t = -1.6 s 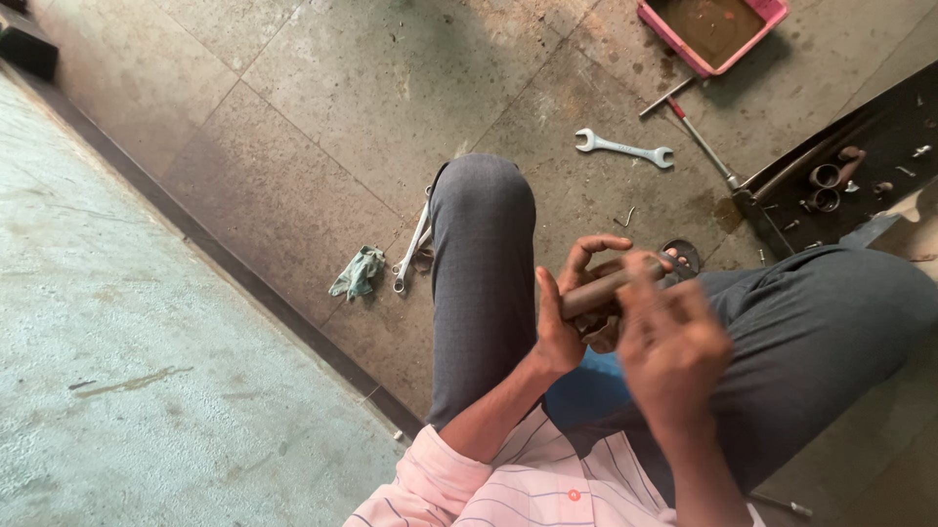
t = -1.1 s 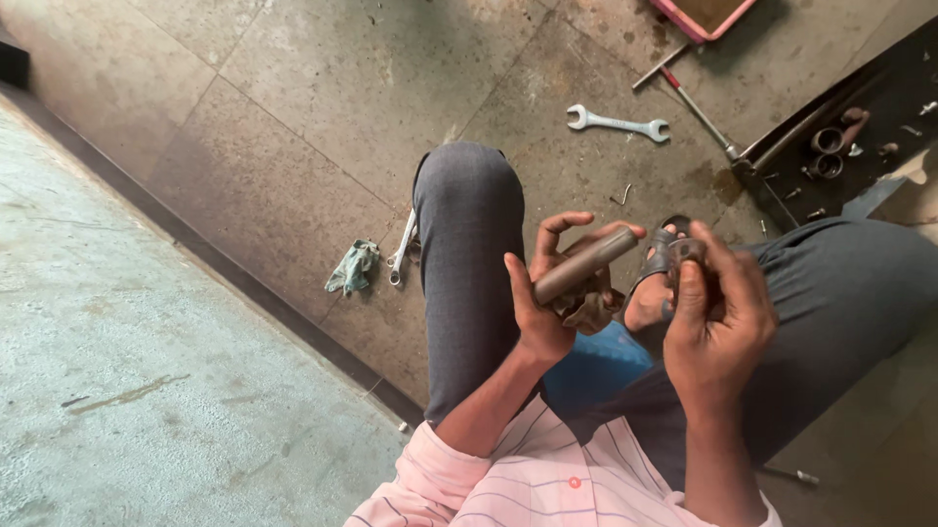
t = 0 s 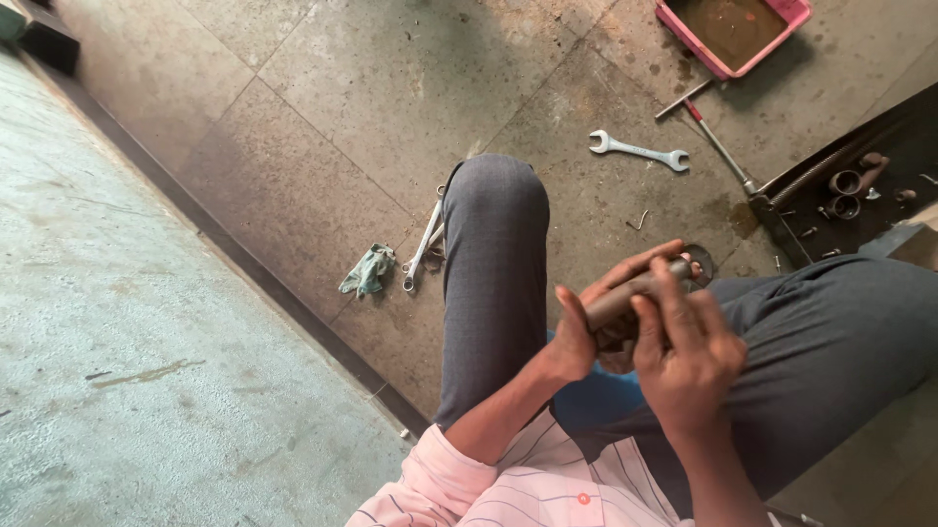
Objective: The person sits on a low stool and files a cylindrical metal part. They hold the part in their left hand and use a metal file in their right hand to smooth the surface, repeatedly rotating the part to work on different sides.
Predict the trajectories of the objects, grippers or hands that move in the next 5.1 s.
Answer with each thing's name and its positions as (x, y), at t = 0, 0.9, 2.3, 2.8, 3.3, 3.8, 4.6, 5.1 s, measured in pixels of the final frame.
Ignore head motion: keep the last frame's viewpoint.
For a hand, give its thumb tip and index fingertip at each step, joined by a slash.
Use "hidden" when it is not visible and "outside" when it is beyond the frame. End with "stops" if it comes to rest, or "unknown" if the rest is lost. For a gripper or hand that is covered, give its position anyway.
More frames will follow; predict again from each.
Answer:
cylindrical metal tube: (633, 294) (635, 288) (639, 295) (637, 292) (633, 292) (628, 284) (600, 258) (629, 285)
left hand: (549, 299)/(664, 253) (543, 267)/(670, 253) (566, 299)/(671, 255) (573, 308)/(665, 251) (576, 305)/(664, 253) (556, 297)/(648, 248) (540, 278)/(604, 220) (546, 303)/(643, 231)
right hand: (640, 298)/(659, 265) (677, 281)/(698, 248) (668, 289)/(683, 250) (655, 287)/(669, 251) (636, 300)/(645, 269) (611, 315)/(614, 283) (672, 302)/(675, 287) (686, 264)/(702, 244)

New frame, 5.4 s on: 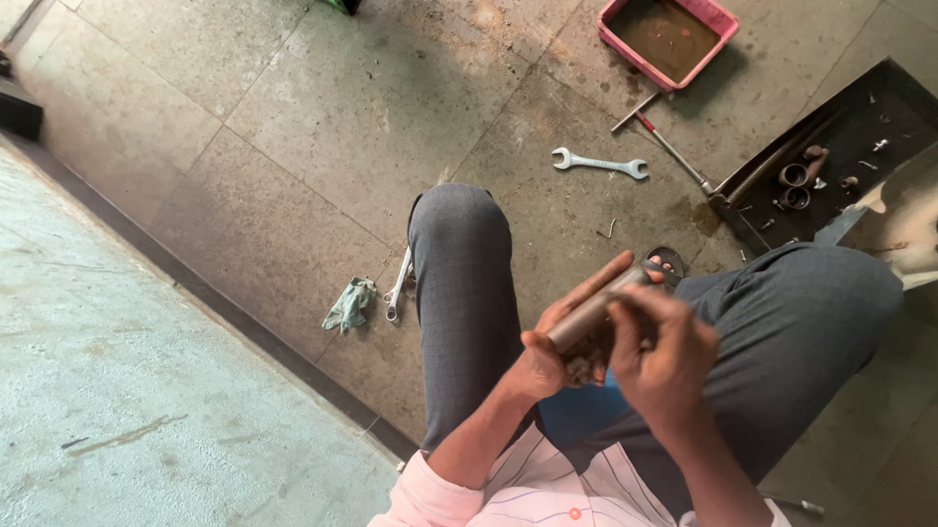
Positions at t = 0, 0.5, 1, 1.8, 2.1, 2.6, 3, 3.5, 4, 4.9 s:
cylindrical metal tube: (595, 310) (609, 301) (605, 295) (620, 305) (624, 310) (625, 313) (622, 316) (629, 320) (621, 323) (629, 322)
flat metal file: hidden hidden (782, 286) (788, 323) (784, 348) (779, 316) (775, 326) (787, 345) (790, 390) (775, 371)
left hand: (523, 338)/(624, 256) (571, 324)/(627, 252) (594, 281)/(622, 282) (606, 296)/(631, 278) (616, 305)/(636, 283) (611, 309)/(638, 291) (607, 306)/(638, 292) (611, 312)/(639, 294) stops
right hand: (613, 297)/(633, 291) (605, 314)/(625, 305) (819, 279)/(857, 270) (744, 313)/(904, 327) (701, 320)/(853, 353) (713, 305)/(786, 309) (709, 307)/(788, 313) (701, 327)/(786, 324) (713, 319)/(763, 326) (685, 343)/(734, 345)

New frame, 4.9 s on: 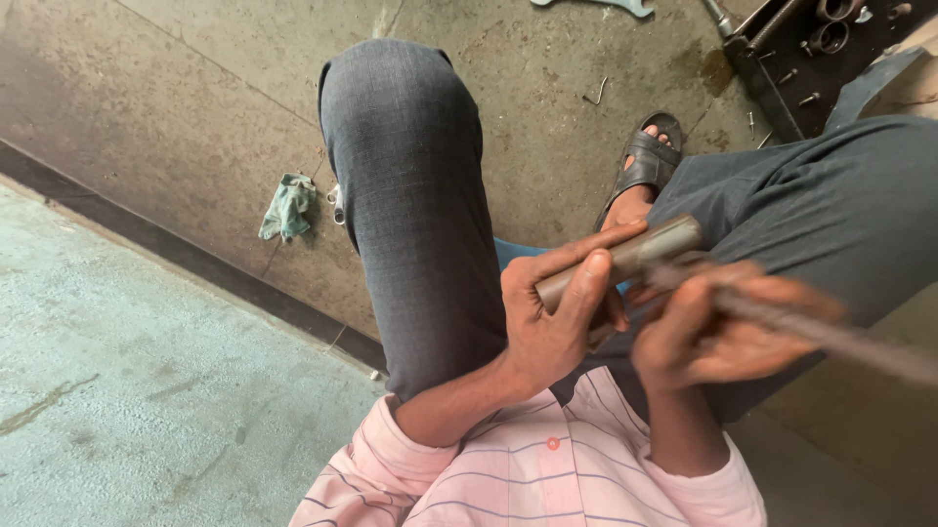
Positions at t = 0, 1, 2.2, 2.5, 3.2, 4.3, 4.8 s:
cylindrical metal tube: (619, 262) (622, 254) (638, 270) (643, 277) (640, 266) (619, 264) (618, 261)
flat metal file: (799, 325) (816, 221) (665, 297) (729, 263) (716, 207) (648, 221) (645, 238)
left hand: (599, 259)/(633, 232) (589, 242)/(636, 221) (644, 301)/(626, 184) (639, 303)/(639, 201) (631, 306)/(634, 196) (622, 301)/(615, 223) (620, 301)/(612, 203)
right hand: (687, 287)/(748, 288) (723, 241)/(715, 213) (658, 321)/(674, 260) (734, 287)/(746, 212) (690, 210)/(719, 190) (646, 236)/(646, 198) (643, 245)/(643, 200)

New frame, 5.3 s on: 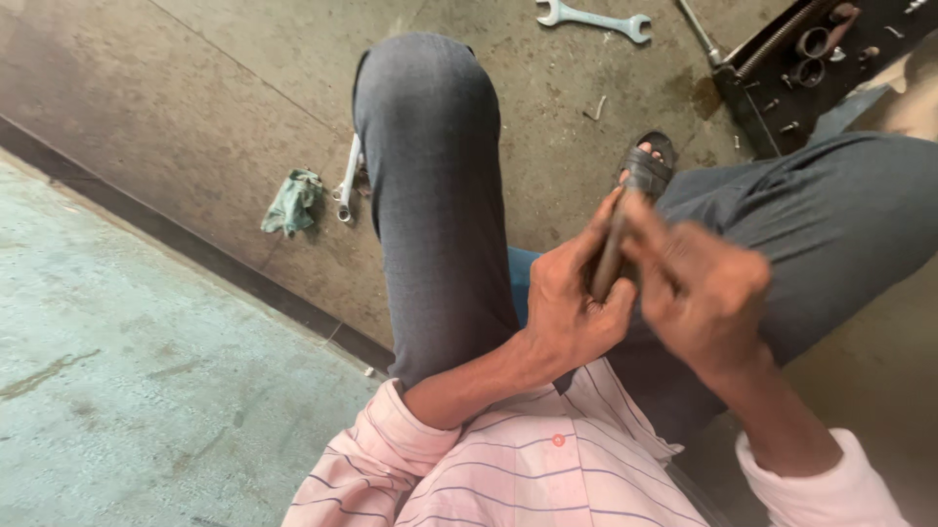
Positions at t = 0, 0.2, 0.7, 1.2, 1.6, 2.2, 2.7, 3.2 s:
cylindrical metal tube: (613, 249) (616, 245) (612, 247) (625, 257) (631, 254) (618, 242) stops
flat metal file: (636, 227) (641, 194) (636, 235) (758, 205) (673, 218) (632, 244) (623, 277) (628, 278)
right hand: (638, 234)/(636, 193) (644, 226)/(640, 182) (640, 241)/(628, 198) (788, 179)/(783, 182) (673, 215)/(688, 173) (640, 244)/(626, 210) (651, 254)/(618, 221) (637, 265)/(614, 235)

